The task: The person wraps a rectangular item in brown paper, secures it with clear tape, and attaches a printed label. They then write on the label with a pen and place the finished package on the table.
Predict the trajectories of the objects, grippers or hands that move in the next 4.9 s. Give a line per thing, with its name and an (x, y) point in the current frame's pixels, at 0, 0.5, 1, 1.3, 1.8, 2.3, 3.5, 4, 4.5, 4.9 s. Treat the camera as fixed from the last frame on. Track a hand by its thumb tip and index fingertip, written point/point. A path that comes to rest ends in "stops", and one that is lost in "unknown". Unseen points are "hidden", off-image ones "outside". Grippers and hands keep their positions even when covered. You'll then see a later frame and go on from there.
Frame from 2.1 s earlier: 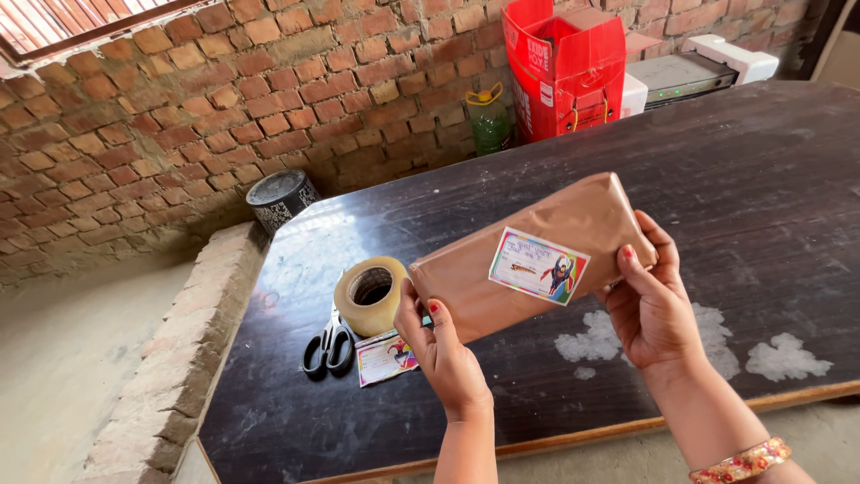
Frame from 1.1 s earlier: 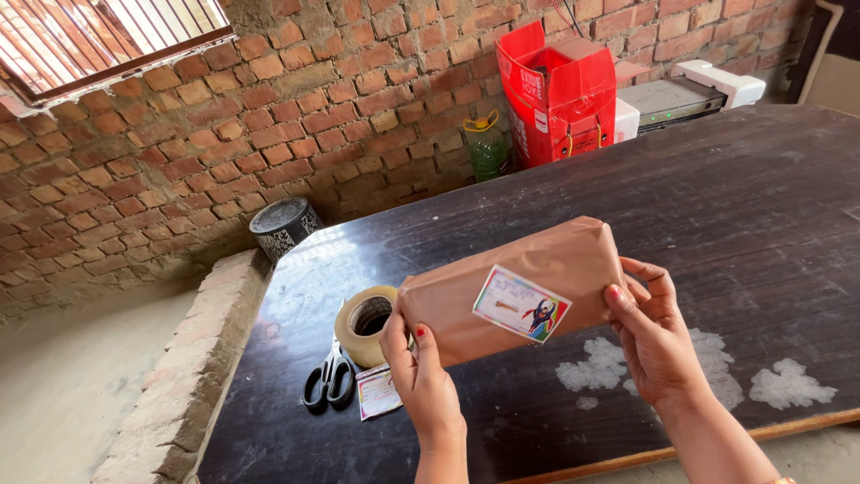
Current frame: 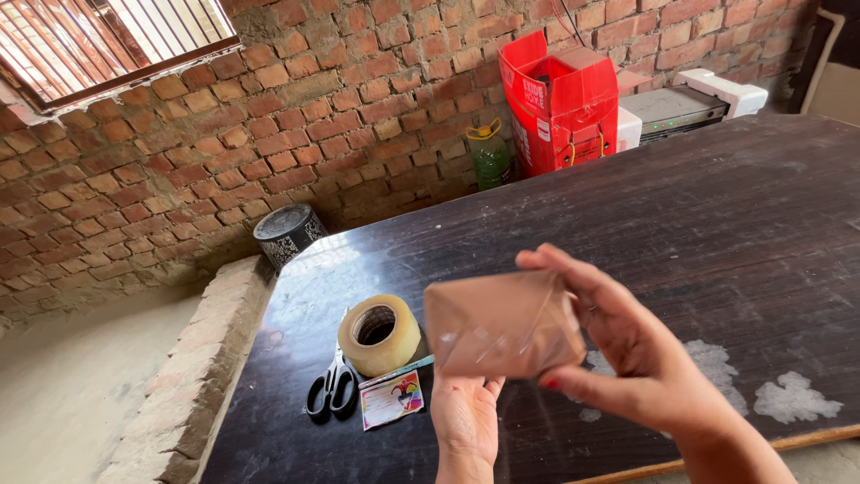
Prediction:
brown paper-wrapped package with label: (504, 324) (520, 294) (533, 296) (548, 294) (566, 312) (592, 312) (552, 306) (552, 317) (563, 330) (540, 342)
left hand: (446, 345)/(460, 325) (423, 337)/(412, 317) (430, 324)/(412, 299) (462, 321)/(420, 284) (579, 368)/(475, 274) (592, 366)/(523, 281) (519, 335)/(479, 284) (417, 334)/(423, 299) (412, 329)/(436, 315) (389, 341)/(406, 341)
right hand: (553, 383)/(549, 253) (627, 307)/(610, 244) (670, 295)/(630, 285) (658, 310)/(631, 295) (670, 323)/(623, 308) (632, 311)/(594, 304) (657, 305)/(634, 271) (654, 365)/(651, 254) (698, 274)/(648, 315) (671, 272)/(621, 334)

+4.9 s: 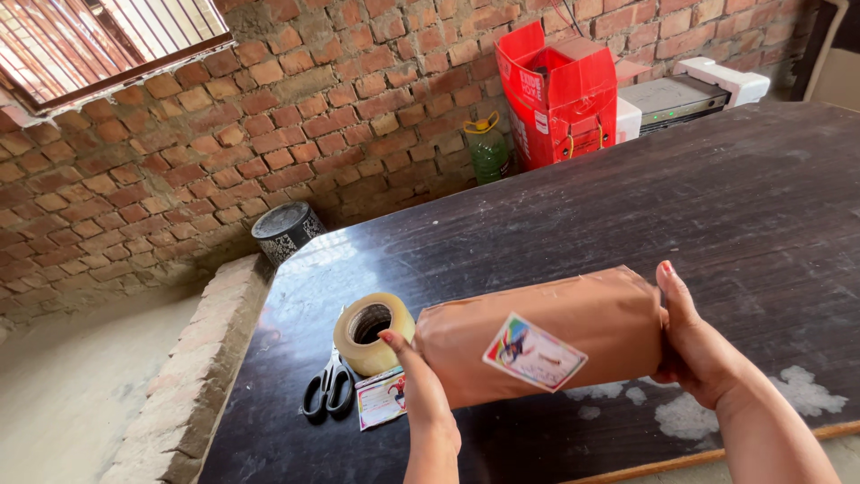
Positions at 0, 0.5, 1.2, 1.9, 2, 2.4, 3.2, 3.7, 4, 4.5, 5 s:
brown paper-wrapped package with label: (537, 337) (531, 319) (531, 319) (539, 315) (540, 313) (539, 313) (543, 318) (537, 319) (538, 316) (543, 321) (543, 321)
left hand: (385, 339)/(404, 338) (426, 330)/(434, 322) (430, 332)/(437, 325) (451, 331)/(436, 322) (455, 333)/(436, 324) (465, 331)/(438, 325) (478, 351)/(448, 327) (493, 364)/(460, 326) (501, 385)/(479, 336) (479, 404)/(481, 342) (480, 410)/(483, 343)
right hand: (669, 265)/(620, 327) (616, 292)/(614, 324) (605, 293)/(614, 322) (618, 289)/(624, 301) (628, 288)/(627, 299) (630, 289)/(633, 300) (630, 300)/(638, 292) (601, 325)/(625, 289) (591, 339)/(620, 297) (621, 396)/(619, 315) (613, 388)/(624, 317)

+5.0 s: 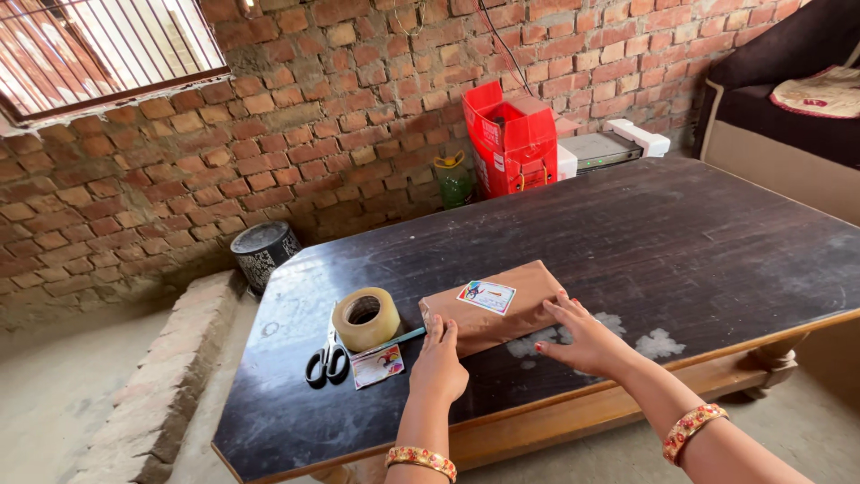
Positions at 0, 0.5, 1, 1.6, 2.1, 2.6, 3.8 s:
left hand: (446, 367)/(449, 320) (449, 364)/(451, 317) (447, 366)/(450, 318) (448, 366)/(452, 319) (450, 366)/(455, 318) (445, 365)/(453, 318) (470, 356)/(446, 323)
right hand: (540, 348)/(549, 301) (539, 344)/(547, 300) (540, 341)/(547, 300) (536, 339)/(543, 305) (538, 340)/(544, 308) (540, 339)/(546, 301) (539, 311)/(553, 293)

